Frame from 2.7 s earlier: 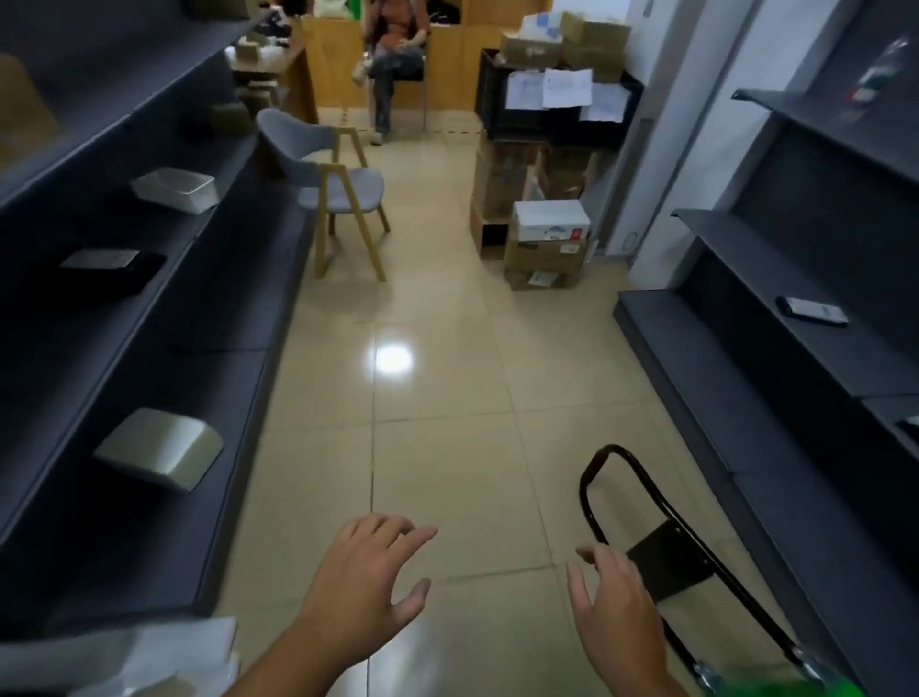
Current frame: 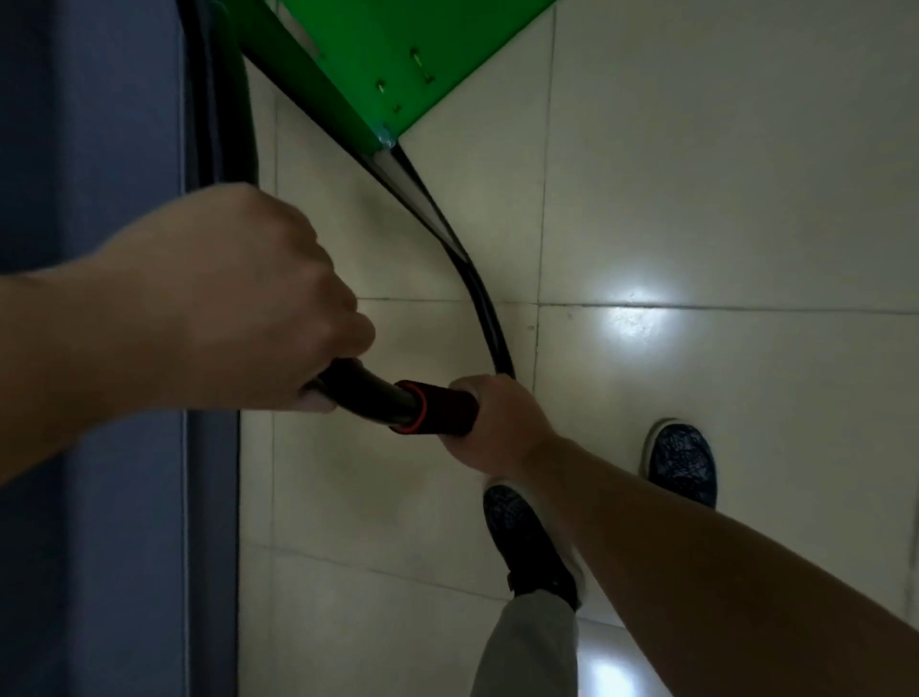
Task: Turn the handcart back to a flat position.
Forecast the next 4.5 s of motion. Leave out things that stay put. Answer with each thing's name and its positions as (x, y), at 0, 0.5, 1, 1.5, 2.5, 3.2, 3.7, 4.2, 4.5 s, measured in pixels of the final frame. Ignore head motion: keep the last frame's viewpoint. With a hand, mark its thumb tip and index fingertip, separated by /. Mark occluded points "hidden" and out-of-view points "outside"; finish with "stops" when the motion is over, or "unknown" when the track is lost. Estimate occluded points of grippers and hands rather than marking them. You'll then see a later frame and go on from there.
green platform handcart with black handle: (388, 72) outside hidden hidden hidden hidden hidden hidden hidden
right hand: (443, 423)/(461, 426) (614, 308)/(704, 331) unknown

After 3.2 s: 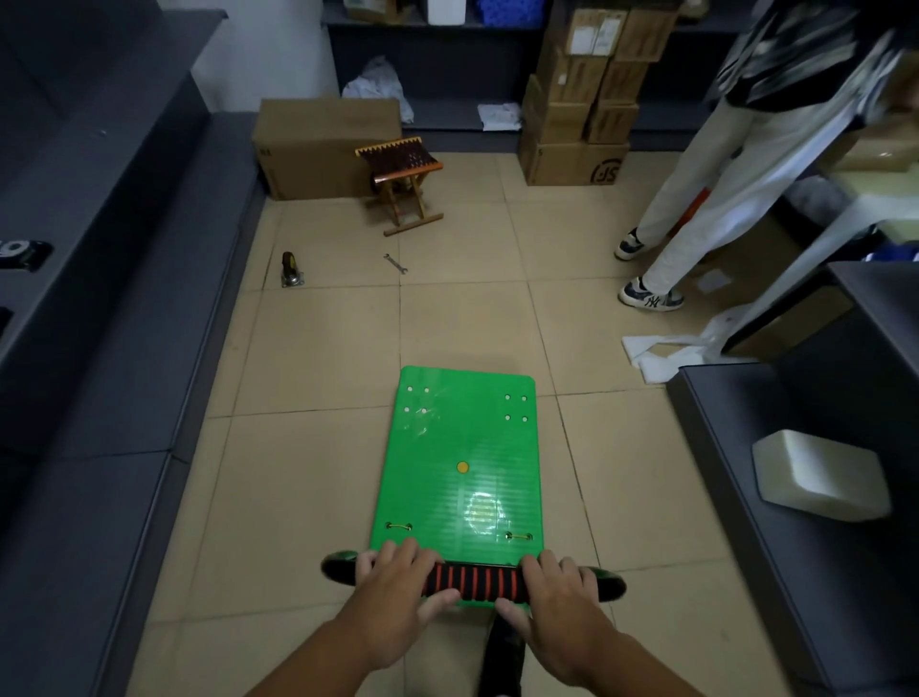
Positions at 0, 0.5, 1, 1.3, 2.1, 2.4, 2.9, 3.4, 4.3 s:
green platform handcart with black handle: (462, 479) (464, 442) (487, 344) (479, 283) (488, 174) (492, 149) (481, 148) (479, 190) (499, 389)
left hand: (458, 594)/(441, 570) (464, 535)/(449, 524) (472, 404)/(453, 412) (473, 325)/(459, 340) (480, 192)/(468, 217) (482, 165)/(469, 189) (479, 167)/(465, 192) (477, 218)/(461, 239) (497, 444)/(468, 452)
right hand: (504, 585)/(527, 609) (497, 537)/(519, 520) (505, 412)/(523, 418) (504, 344)/(521, 348) (501, 216)/(515, 223) (502, 167)/(513, 197) (503, 165)/(510, 187) (505, 217)/(515, 235) (535, 453)/(549, 436)

